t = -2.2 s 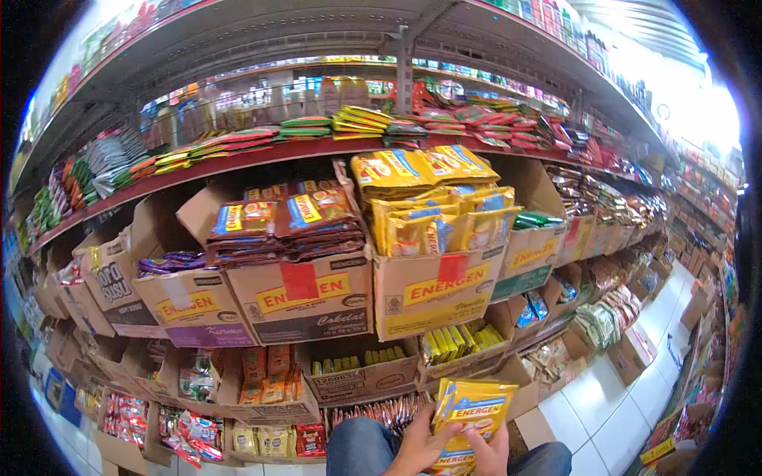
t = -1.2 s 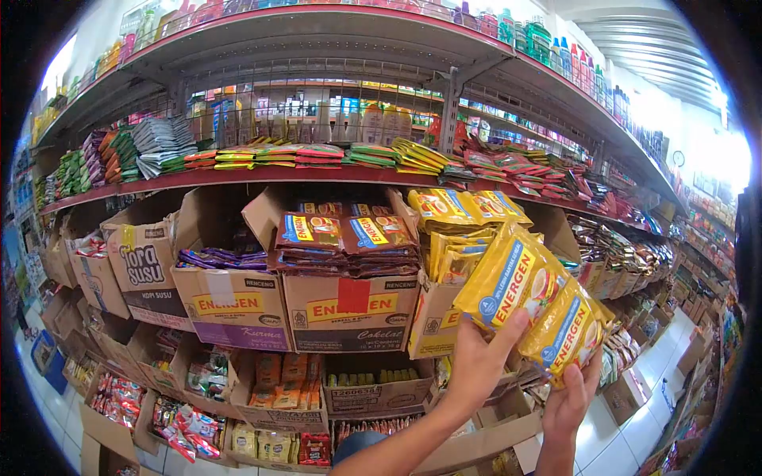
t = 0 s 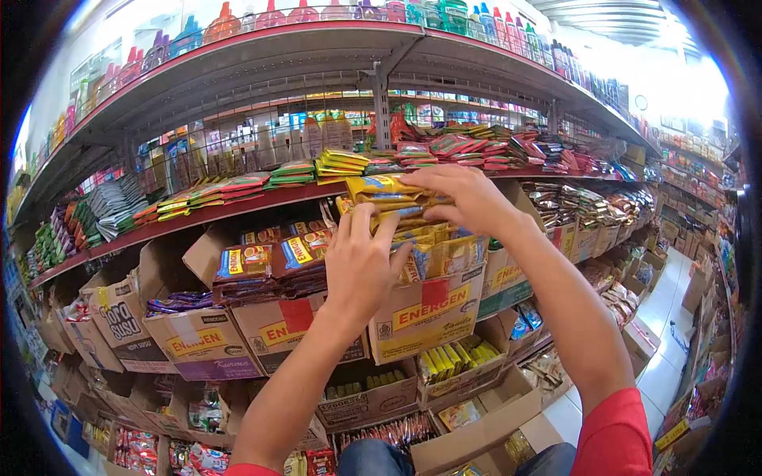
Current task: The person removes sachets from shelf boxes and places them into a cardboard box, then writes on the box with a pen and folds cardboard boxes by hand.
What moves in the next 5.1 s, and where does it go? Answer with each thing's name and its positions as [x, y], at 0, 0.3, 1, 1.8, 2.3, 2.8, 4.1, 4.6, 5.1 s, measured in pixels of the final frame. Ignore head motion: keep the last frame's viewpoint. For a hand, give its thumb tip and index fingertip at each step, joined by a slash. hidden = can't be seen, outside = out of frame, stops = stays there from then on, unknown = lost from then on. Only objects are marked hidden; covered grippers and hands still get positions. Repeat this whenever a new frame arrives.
yellow Energen sachet bundle: [399, 190] [394, 190] [398, 191] [395, 190] [393, 189] [392, 190] [400, 195] [402, 201] [410, 204]
left hand: [407, 246]/[394, 221] [428, 256]/[399, 233] [445, 261]/[435, 234] [484, 262]/[459, 213] [499, 267]/[479, 212] [488, 269]/[489, 216] [365, 229]/[372, 211] [358, 239]/[361, 203] [374, 260]/[375, 223]
right hand: [429, 216]/[407, 176] [428, 211]/[406, 174] [427, 214]/[403, 175] [437, 200]/[401, 172] [433, 216]/[398, 173] [431, 204]/[394, 173] [424, 220]/[405, 198] [446, 226]/[433, 189] [449, 239]/[444, 194]

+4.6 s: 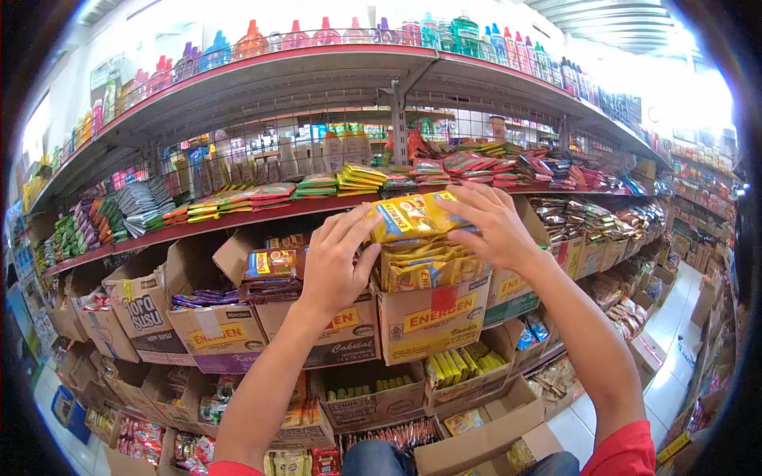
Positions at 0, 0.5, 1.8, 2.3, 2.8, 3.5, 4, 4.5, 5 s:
yellow Energen sachet bundle: hidden hidden hidden hidden [534, 449] [524, 462] [510, 462] [513, 469] [507, 464]
left hand: [376, 247]/[379, 215] [389, 266]/[391, 233] [358, 399]/[343, 382] stops
right hand: [453, 237]/[442, 204] [456, 249]/[452, 209] [501, 461]/[508, 463] [507, 456]/[533, 442] [535, 451]/[549, 433] [519, 461]/[539, 429] [504, 468]/[525, 444] [509, 470]/[526, 460] [502, 468]/[526, 443]

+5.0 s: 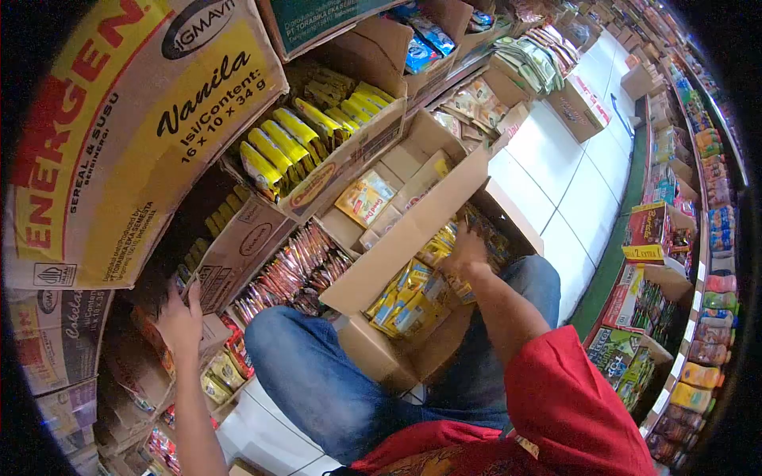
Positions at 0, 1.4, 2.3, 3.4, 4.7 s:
yellow Energen sachet bundle: [450, 256] [452, 257] [441, 285] [435, 280] [217, 297]
left hand: [192, 283]/[170, 273] [195, 284]/[175, 276] [193, 284]/[173, 281] [195, 285]/[178, 283] [194, 293]/[188, 303]
right hand: [444, 263]/[465, 218] [445, 257]/[477, 214] [431, 290]/[453, 233] [432, 282]/[453, 249] [207, 250]/[202, 250]

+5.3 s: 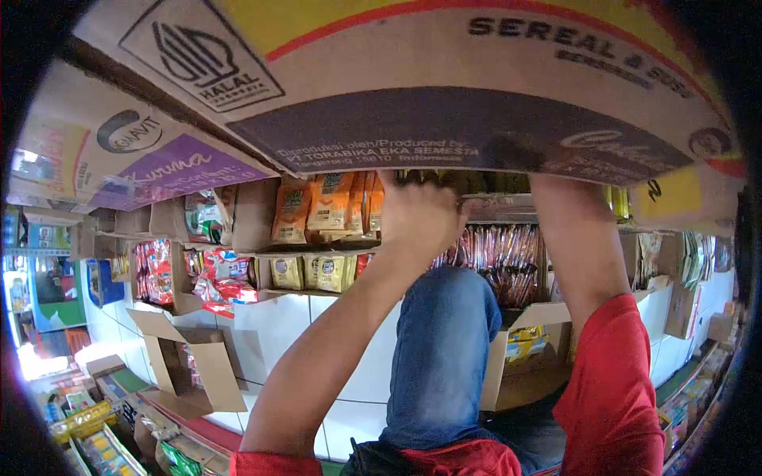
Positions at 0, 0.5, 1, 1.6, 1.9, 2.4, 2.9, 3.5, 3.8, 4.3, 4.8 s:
yellow Energen sachet bundle: [525, 344] [525, 344] [525, 344] [521, 342] [519, 355] [539, 339] [531, 334] [540, 328] [545, 343] [546, 255] hidden
left hand: [478, 202]/[433, 201] [477, 205]/[433, 203] [478, 202]/[443, 174] [474, 200]/[438, 172] [480, 203]/[443, 178] [473, 197]/[438, 170] [478, 199]/[441, 169] [477, 200]/[442, 174] [475, 201]/[438, 178] [463, 204]/[423, 193] [470, 204]/[430, 196]
right hand: [452, 78]/[453, 79] [439, 107]/[444, 104] [542, 337]/[546, 330] [506, 356]/[511, 319] [506, 366]/[513, 337] [528, 381]/[528, 362] [538, 334]/[535, 333] [548, 325]/[546, 324] [556, 340]/[558, 337] [568, 217]/[549, 207] [512, 107]/[514, 104]

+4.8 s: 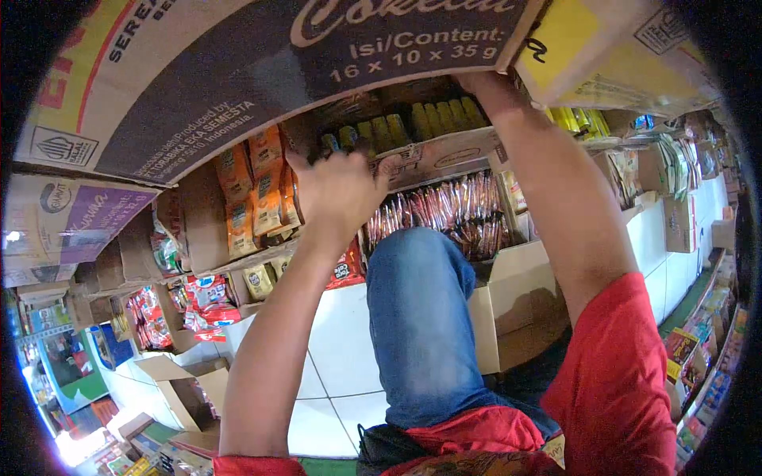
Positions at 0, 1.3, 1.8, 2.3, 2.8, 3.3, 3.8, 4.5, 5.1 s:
yellow Energen sachet bundle: hidden [565, 271] [541, 284] [525, 303] [534, 279] [469, 288] [470, 286] [458, 180] hidden
left hand: [390, 164]/[353, 169] [395, 157]/[357, 146] [390, 155]/[353, 141] [394, 156]/[357, 148] [392, 158]/[352, 143] [398, 155]/[357, 142] [388, 157]/[350, 147] [377, 169]/[339, 176] [392, 161]/[352, 161]
right hand: [416, 58]/[421, 55] [565, 273]/[571, 271] [548, 284]/[552, 278] [530, 318]/[524, 289] [569, 310]/[559, 249] [503, 291]/[490, 255] [507, 294]/[493, 250] [487, 159]/[470, 134] [525, 131]/[525, 129]

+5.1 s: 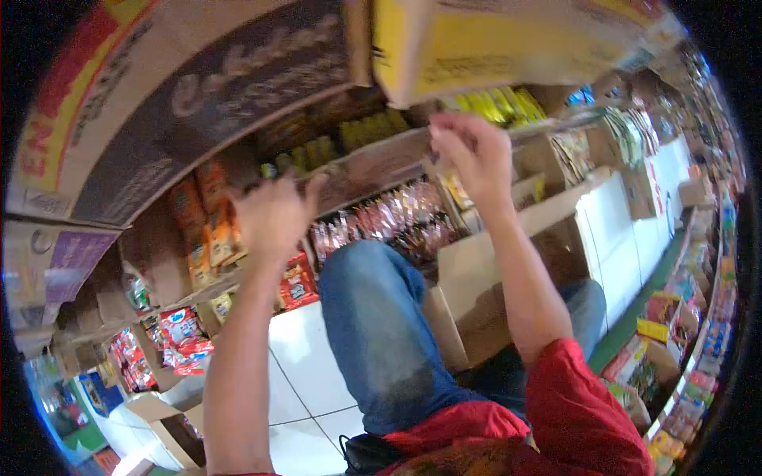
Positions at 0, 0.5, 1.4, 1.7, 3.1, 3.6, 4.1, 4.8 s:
Energen Vanila cardboard carton: [500, 286] [523, 275] [679, 329] [694, 338] [637, 314] [611, 304] [589, 296] [625, 321]
left hand: [318, 181]/[285, 187] [319, 180]/[290, 172] [323, 188]/[287, 168] [328, 194]/[290, 174] [552, 380]/[574, 364] unknown
right hand: [433, 131]/[436, 129] [452, 324]/[454, 317] [640, 361]/[645, 330] [609, 410]/[625, 363] [505, 433]/[498, 415] unknown

